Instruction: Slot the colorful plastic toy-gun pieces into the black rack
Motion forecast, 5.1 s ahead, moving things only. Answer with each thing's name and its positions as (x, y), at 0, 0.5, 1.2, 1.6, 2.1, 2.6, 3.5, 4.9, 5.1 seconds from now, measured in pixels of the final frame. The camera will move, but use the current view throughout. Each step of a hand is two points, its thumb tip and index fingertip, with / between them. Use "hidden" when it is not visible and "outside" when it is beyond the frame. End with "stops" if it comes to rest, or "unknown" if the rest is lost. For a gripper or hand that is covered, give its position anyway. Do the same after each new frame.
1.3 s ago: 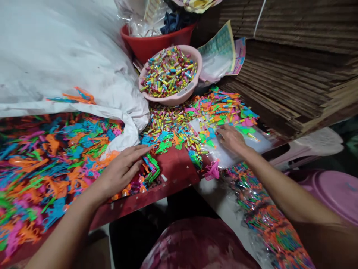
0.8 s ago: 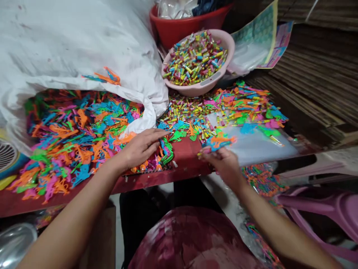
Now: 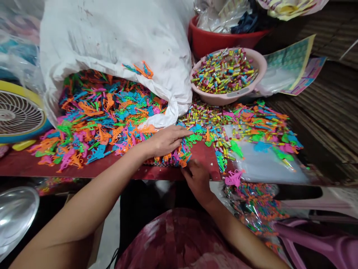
black rack filled with toy guns: (167, 155) (170, 154) (178, 147) (171, 152) (161, 153) (152, 162) (150, 158) (150, 150) (144, 157)
left hand: (181, 140)/(197, 135) (187, 141)/(196, 131) (183, 163)/(188, 155) (183, 165)/(189, 154) (180, 163)/(183, 155) (169, 181)/(170, 175) (173, 163)/(173, 160) (167, 161)/(166, 157) (158, 172)/(158, 169)
right hand: (184, 167)/(182, 166) (183, 164)/(179, 162) (184, 166)/(187, 171) (184, 166)/(185, 169) (195, 165)/(194, 154) (187, 167)/(184, 153) (179, 162)/(172, 155) (175, 162)/(173, 161) (167, 174)/(167, 174)

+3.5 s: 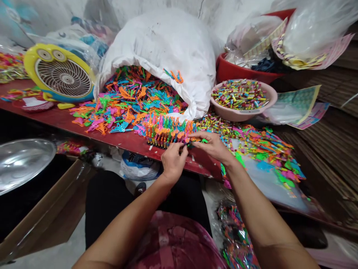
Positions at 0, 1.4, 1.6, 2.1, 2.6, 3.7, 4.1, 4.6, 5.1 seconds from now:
left hand: (184, 147)/(185, 146) (179, 146)/(178, 143) (171, 150)/(171, 149) (167, 152)/(165, 154) (168, 151)/(167, 153) (176, 156)/(162, 145) (174, 156)/(164, 146) (171, 155)/(161, 143) (190, 169)/(192, 172)
right hand: (193, 143)/(188, 138) (185, 150)/(183, 150) (176, 157)/(175, 158) (172, 157)/(171, 159) (171, 157)/(169, 157) (189, 170)/(184, 160) (257, 160)/(252, 157) (255, 150)/(254, 152) (213, 164)/(208, 158)

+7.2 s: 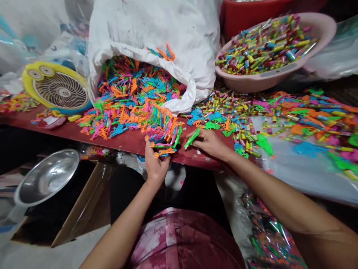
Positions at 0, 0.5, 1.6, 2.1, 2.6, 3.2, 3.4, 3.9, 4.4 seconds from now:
black rack filled with toy guns: (161, 129) (170, 135) (170, 129) (171, 129) (170, 130) (165, 126) (167, 123) (166, 130) (167, 128)
green toy gun: (192, 137) (187, 154) (172, 152) (170, 152) (169, 154) (171, 150) stops
left hand: (169, 152)/(154, 139) (166, 154)/(164, 144) (164, 154)/(166, 141) unknown
right hand: (192, 143)/(188, 143) (188, 155)/(184, 152) (179, 153)/(181, 156) (180, 153)/(183, 157) (179, 153)/(179, 153) (187, 149)/(181, 139) (179, 143)/(179, 125) (184, 141)/(178, 123) (200, 141)/(194, 131)

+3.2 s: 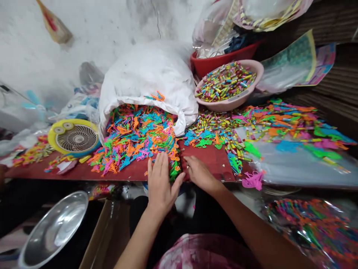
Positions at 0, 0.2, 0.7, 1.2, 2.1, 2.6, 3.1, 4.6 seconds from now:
black rack filled with toy guns: (167, 152) (168, 148) (168, 154) (168, 152) (168, 152) (168, 152) (169, 150) (153, 156)
left hand: (180, 175)/(170, 154) (185, 166)/(173, 143) (177, 136)/(171, 135) (180, 138)/(172, 134) (174, 169)/(166, 174) (180, 166)/(172, 149) (173, 162)/(170, 150) (151, 180)/(133, 177)
right hand: (188, 167)/(182, 159) (181, 163)/(178, 148) (185, 160)/(177, 146) (198, 158)/(191, 150) (199, 158)/(193, 152) (197, 158)/(192, 154) (183, 155)/(180, 155) (165, 161)/(164, 161)

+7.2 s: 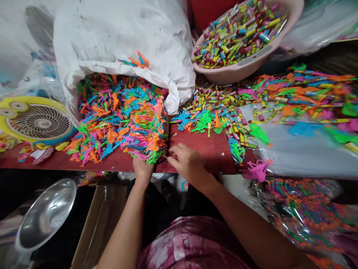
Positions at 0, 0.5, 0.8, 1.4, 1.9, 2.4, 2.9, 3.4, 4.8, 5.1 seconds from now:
black rack filled with toy guns: (152, 136) (152, 134) (152, 133) (151, 131) (150, 131) (151, 131) (150, 129) (151, 132) stops
green toy gun: (154, 157) (151, 160) (149, 162) (197, 131) hidden hidden hidden hidden hidden hidden
pink toy gun: hidden hidden hidden hidden (149, 153) (204, 115) (201, 120) (201, 120) hidden hidden
orange and pink toy gun bunch: hidden hidden hidden hidden hidden (159, 160) (164, 168) (176, 166) stops
left hand: (155, 151)/(152, 145) (156, 150)/(153, 147) (155, 149)/(153, 148) (153, 151)/(152, 146) (155, 152)/(153, 147) (154, 153)/(153, 148) (153, 151)/(154, 152) (152, 150)/(150, 148) (151, 152)/(152, 155) (150, 152)/(150, 152)
right hand: (172, 154)/(173, 154) (163, 157)/(165, 161) (162, 157)/(164, 162) (193, 134)/(195, 130) (163, 154)/(164, 157) (207, 127)/(208, 125) (169, 155)/(163, 156) (175, 159)/(173, 162) (165, 140)/(166, 140) (163, 141)/(161, 140)

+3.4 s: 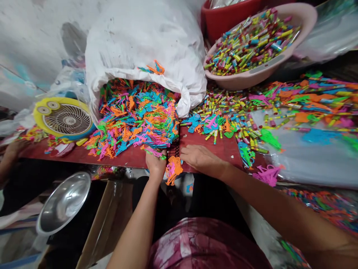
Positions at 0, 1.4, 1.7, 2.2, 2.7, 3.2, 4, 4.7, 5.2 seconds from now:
black rack filled with toy guns: (163, 133) (164, 134) (164, 135) (163, 136) (163, 134) (164, 135) (169, 136) (190, 130) hidden
orange and pink toy gun bunch: (174, 169) (174, 169) (174, 169) (174, 169) (174, 169) (174, 169) (191, 168) (208, 168) (240, 149)
pink and green toy gun bunch: (155, 152) (154, 155) (152, 155) (152, 156) (154, 155) (157, 154) (171, 157) hidden hidden
blue toy gun: hidden (173, 136) (171, 137) (173, 136) (171, 141) (185, 124) (209, 117) hidden hidden
left hand: (163, 150)/(161, 148) (162, 151)/(163, 154) (161, 151)/(161, 152) (161, 151)/(160, 152) (161, 151)/(161, 149) (161, 152)/(162, 152) (174, 156)/(174, 157) (184, 139)/(163, 126) unknown
right hand: (185, 159)/(183, 161) (176, 141)/(177, 141) (175, 141)/(173, 140) (175, 140)/(179, 142) (173, 142)/(177, 147) (182, 130)/(188, 136) (184, 158)/(177, 148) (211, 167)/(209, 153) (250, 138)/(242, 131)

